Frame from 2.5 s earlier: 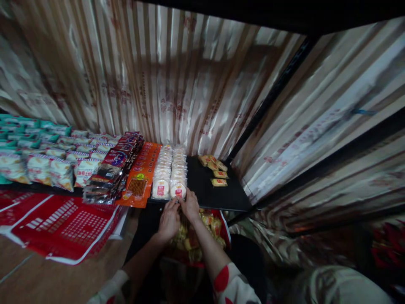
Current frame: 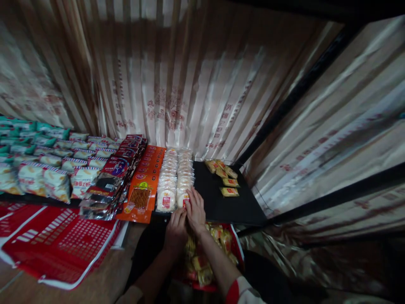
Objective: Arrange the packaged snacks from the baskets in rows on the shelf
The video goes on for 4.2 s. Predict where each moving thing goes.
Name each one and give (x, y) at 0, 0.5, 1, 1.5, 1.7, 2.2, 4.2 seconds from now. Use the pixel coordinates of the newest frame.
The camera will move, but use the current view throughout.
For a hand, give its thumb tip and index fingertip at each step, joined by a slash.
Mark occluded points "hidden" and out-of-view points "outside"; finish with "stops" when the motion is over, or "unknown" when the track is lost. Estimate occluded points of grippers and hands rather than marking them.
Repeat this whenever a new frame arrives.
left hand: (182, 222)/(187, 212) (170, 219)/(170, 202) (168, 212)/(170, 201) (177, 206)/(174, 198) (179, 205)/(176, 197) (181, 205)/(179, 197) (180, 205)/(179, 196)
right hand: (188, 201)/(187, 191) (187, 201)/(186, 191) (185, 199)/(186, 189) (185, 199)/(186, 190) (186, 199)/(186, 190) (190, 195)/(192, 186) (196, 167)/(192, 165)

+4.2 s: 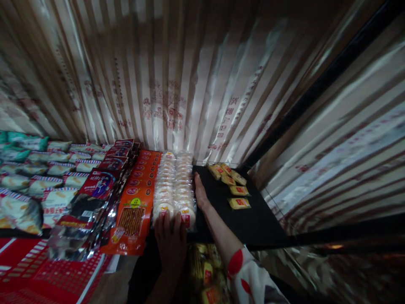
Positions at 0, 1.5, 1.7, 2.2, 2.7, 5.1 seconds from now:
right hand: (197, 175)/(192, 172) (194, 156)/(184, 160) (193, 156)/(183, 160) (180, 195)/(177, 183) (177, 216)/(174, 202) (164, 220)/(166, 204)

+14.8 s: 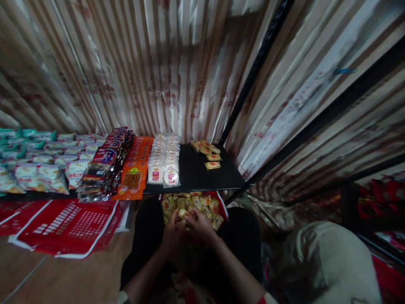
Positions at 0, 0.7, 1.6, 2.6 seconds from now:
small yellow snack packet: (183, 214) (183, 211) (197, 186) (187, 140)
left hand: (183, 221)/(180, 210) (182, 206)/(181, 202) (193, 192)/(189, 193) unknown
right hand: (187, 217)/(188, 216) (190, 213)/(189, 204) (196, 193)/(197, 193) (188, 143)/(189, 142)

